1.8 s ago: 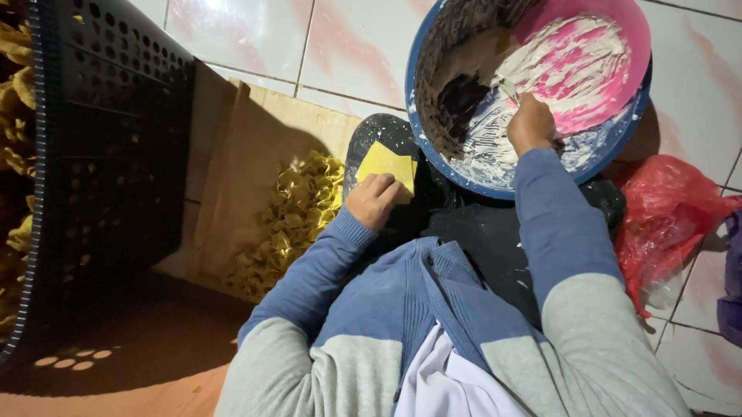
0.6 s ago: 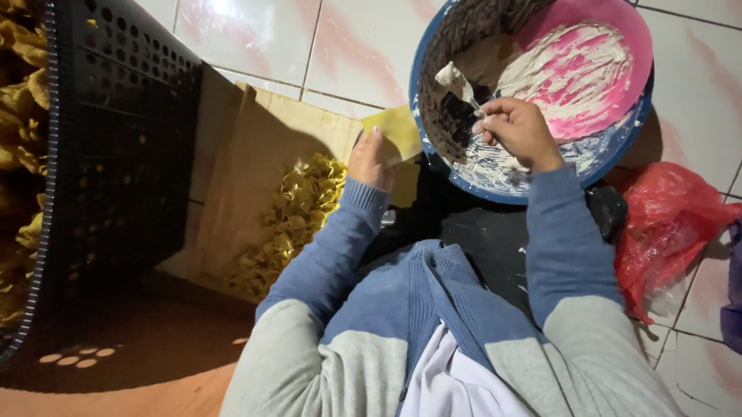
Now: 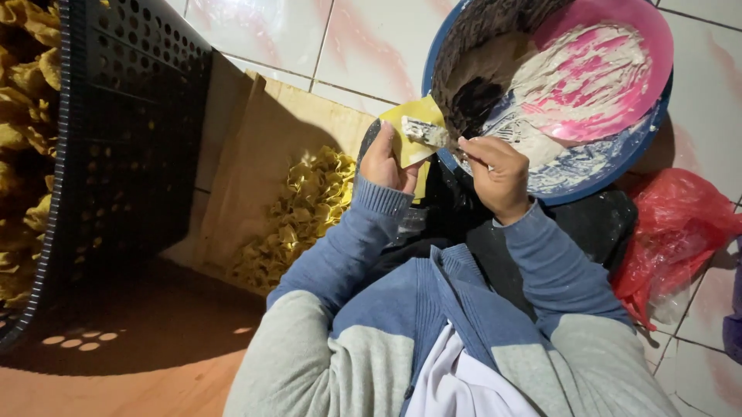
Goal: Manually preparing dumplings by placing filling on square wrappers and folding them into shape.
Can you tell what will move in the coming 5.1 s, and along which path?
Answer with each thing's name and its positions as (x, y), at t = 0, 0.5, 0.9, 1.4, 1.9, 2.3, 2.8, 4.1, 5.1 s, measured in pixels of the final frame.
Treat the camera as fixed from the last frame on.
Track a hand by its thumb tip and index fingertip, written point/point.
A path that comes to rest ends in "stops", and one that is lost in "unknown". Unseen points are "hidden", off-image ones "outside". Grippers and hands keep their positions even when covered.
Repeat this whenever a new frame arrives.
metal fork: (439, 138) (462, 119) (497, 116) (478, 112) (480, 107) (473, 111) (436, 141) (440, 151) (460, 146)
yellow square dumpling wrapper: (414, 130) (387, 119) (393, 130) (389, 131) (393, 130) (392, 132) (399, 133) (431, 166) (439, 158)
left hand: (386, 124)/(404, 116) (355, 122)/(370, 108) (364, 135)/(374, 127) (363, 123)/(377, 117) (367, 122)/(379, 123) (370, 122)/(379, 124) (372, 130)/(385, 125) (452, 169)/(450, 157) (441, 157)/(438, 152)
right hand: (464, 150)/(458, 141) (490, 137)/(479, 131) (518, 132)/(509, 125) (493, 126)/(485, 117) (499, 121)/(489, 113) (489, 123)/(479, 116) (470, 159)/(459, 145) (443, 152)/(444, 149) (445, 152)/(449, 154)

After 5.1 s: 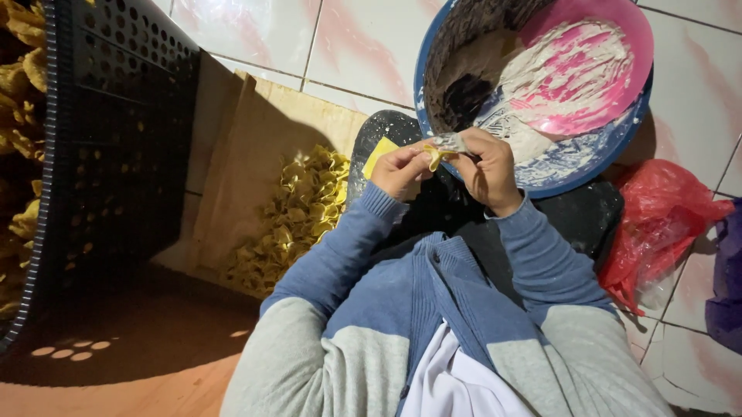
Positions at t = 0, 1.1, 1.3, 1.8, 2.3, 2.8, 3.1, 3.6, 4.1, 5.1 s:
metal fork: (454, 144) (463, 118) (467, 113) (449, 120) (432, 137) (495, 112) (491, 109) (523, 104) (537, 105) (457, 117)
yellow square dumpling wrapper: (434, 155) (433, 155) (434, 157) (442, 149) (437, 162) (269, 172) hidden hidden hidden hidden
yellow square dumpling wrapper: (383, 160) (383, 160) (383, 160) (383, 160) (383, 160) (383, 160) (383, 160) (405, 148) (439, 139) (422, 135)
left hand: (435, 155)/(432, 150) (427, 153)/(429, 143) (430, 154)/(432, 144) (433, 155)/(433, 145) (440, 168)/(438, 143) (278, 171)/(268, 162) (276, 179)/(264, 176) (424, 193)/(418, 179) (404, 177)/(402, 175) (381, 111)/(381, 105)
right hand: (440, 150)/(444, 151) (458, 148)/(448, 142) (453, 149)/(449, 144) (439, 160)/(448, 145) (437, 159)/(436, 157) (489, 150)/(480, 143) (499, 145)/(490, 135) (534, 132)/(532, 121) (539, 128)/(537, 120) (476, 154)/(467, 138)

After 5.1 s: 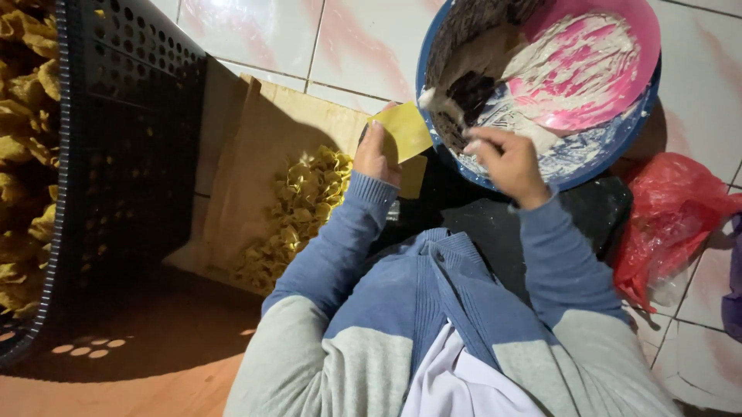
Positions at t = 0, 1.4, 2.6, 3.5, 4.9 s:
metal fork: (454, 114) (443, 154) (451, 164) (476, 128) (469, 113)
yellow square dumpling wrapper: (401, 131) (435, 169) (441, 174) (446, 165) (329, 157)
left hand: (378, 109)/(378, 103) (441, 158)/(445, 152) (438, 168)/(436, 157) (440, 165)/(439, 155) (332, 157)/(335, 148)
right hand: (474, 150)/(464, 134) (449, 155)/(450, 155) (445, 167)/(446, 157) (461, 154)/(459, 150) (472, 143)/(467, 134)

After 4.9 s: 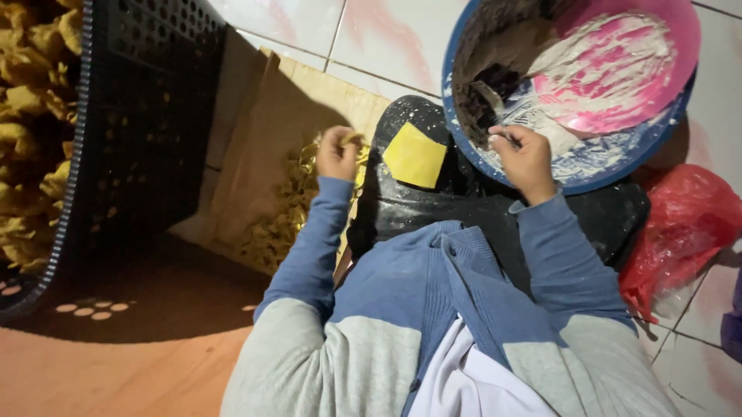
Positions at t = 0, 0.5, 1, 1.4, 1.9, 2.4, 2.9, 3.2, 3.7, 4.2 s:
metal fork: (496, 108) (497, 106) (560, 96) (589, 88) (566, 99) (512, 89) (456, 136) (450, 142) (475, 133) (478, 149)
yellow square dumpling wrapper: (351, 140) (323, 128) hidden hidden hidden hidden hidden hidden hidden hidden
yellow square dumpling wrapper: (414, 156) (414, 156) (414, 156) (431, 148) (432, 150) (425, 124) (432, 132) (426, 127) (446, 145) (464, 168)
left hand: (351, 142)/(354, 132) (322, 123)/(319, 123) (408, 163)/(410, 161) (436, 180)/(430, 178) (430, 180)/(428, 170) (394, 111)/(396, 129) (412, 113)/(423, 115) (396, 113)/(413, 111) (423, 119)/(448, 115) (472, 168)/(462, 171)
right hand: (496, 139)/(492, 130) (502, 137)/(498, 129) (563, 130)/(564, 121) (579, 129)/(586, 117) (564, 127)/(564, 118) (527, 125)/(524, 111) (477, 160)/(472, 145) (478, 162)/(473, 149) (474, 158)/(476, 141) (474, 165)/(480, 152)

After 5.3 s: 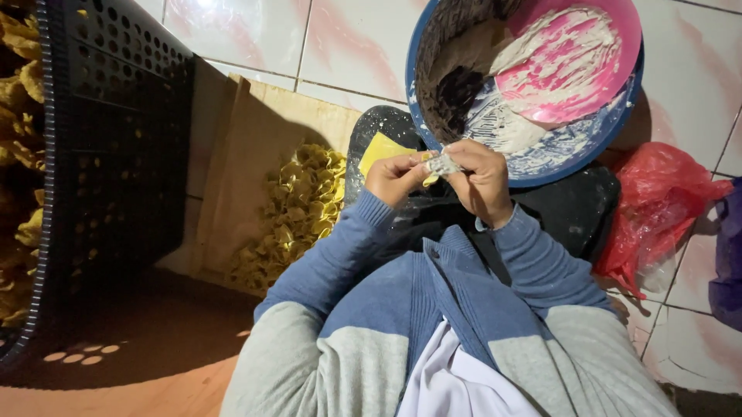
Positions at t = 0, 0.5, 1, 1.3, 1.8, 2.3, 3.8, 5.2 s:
metal fork: (446, 164) (464, 134) (448, 135) (440, 145) (446, 125) (509, 104) (470, 94) (436, 146)
yellow square dumpling wrapper: (430, 174) (431, 164) (436, 164) (438, 162) (367, 154) (334, 140) hidden hidden
yellow square dumpling wrapper: (381, 154) (381, 154) (381, 154) (381, 154) (381, 154) (381, 154) (386, 131) (416, 160)
left hand: (431, 167)/(429, 160) (423, 162)/(425, 153) (432, 164)/(427, 152) (430, 172)/(433, 149) (364, 151)/(364, 137) (337, 141)/(330, 131) (382, 155)/(369, 138) (409, 141)/(419, 143)
right hand: (435, 166)/(438, 160) (455, 157)/(449, 152) (434, 172)/(439, 153) (443, 162)/(448, 157) (449, 149)/(445, 140) (523, 132)/(521, 121) (489, 131)/(483, 115) (442, 150)/(443, 150)

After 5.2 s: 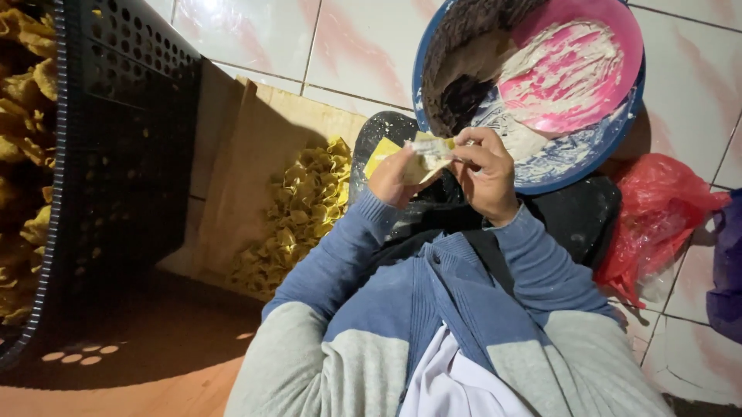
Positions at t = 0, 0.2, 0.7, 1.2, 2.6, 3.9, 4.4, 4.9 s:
metal fork: (441, 149) (438, 152) (485, 145) (470, 151) (479, 145) (489, 107) (531, 95) (521, 91)
yellow square dumpling wrapper: (428, 161) (431, 171) (444, 161) (443, 164) (451, 172) (318, 141) hidden hidden
yellow square dumpling wrapper: (383, 159) (383, 159) (383, 159) (383, 159) (383, 159) (383, 159) (410, 164) (474, 158)
left hand: (413, 144)/(423, 147) (434, 157)/(430, 169) (421, 146)/(440, 147) (432, 163)/(437, 159) (442, 171)/(438, 159) (320, 141)/(312, 134) (415, 192)/(413, 180) (401, 175)/(400, 175)
right hand: (446, 153)/(447, 154) (445, 159)/(446, 156) (452, 158)/(458, 150) (445, 163)/(448, 157) (455, 170)/(457, 157) (501, 137)/(498, 127) (534, 130)/(535, 119) (530, 115)/(526, 101)

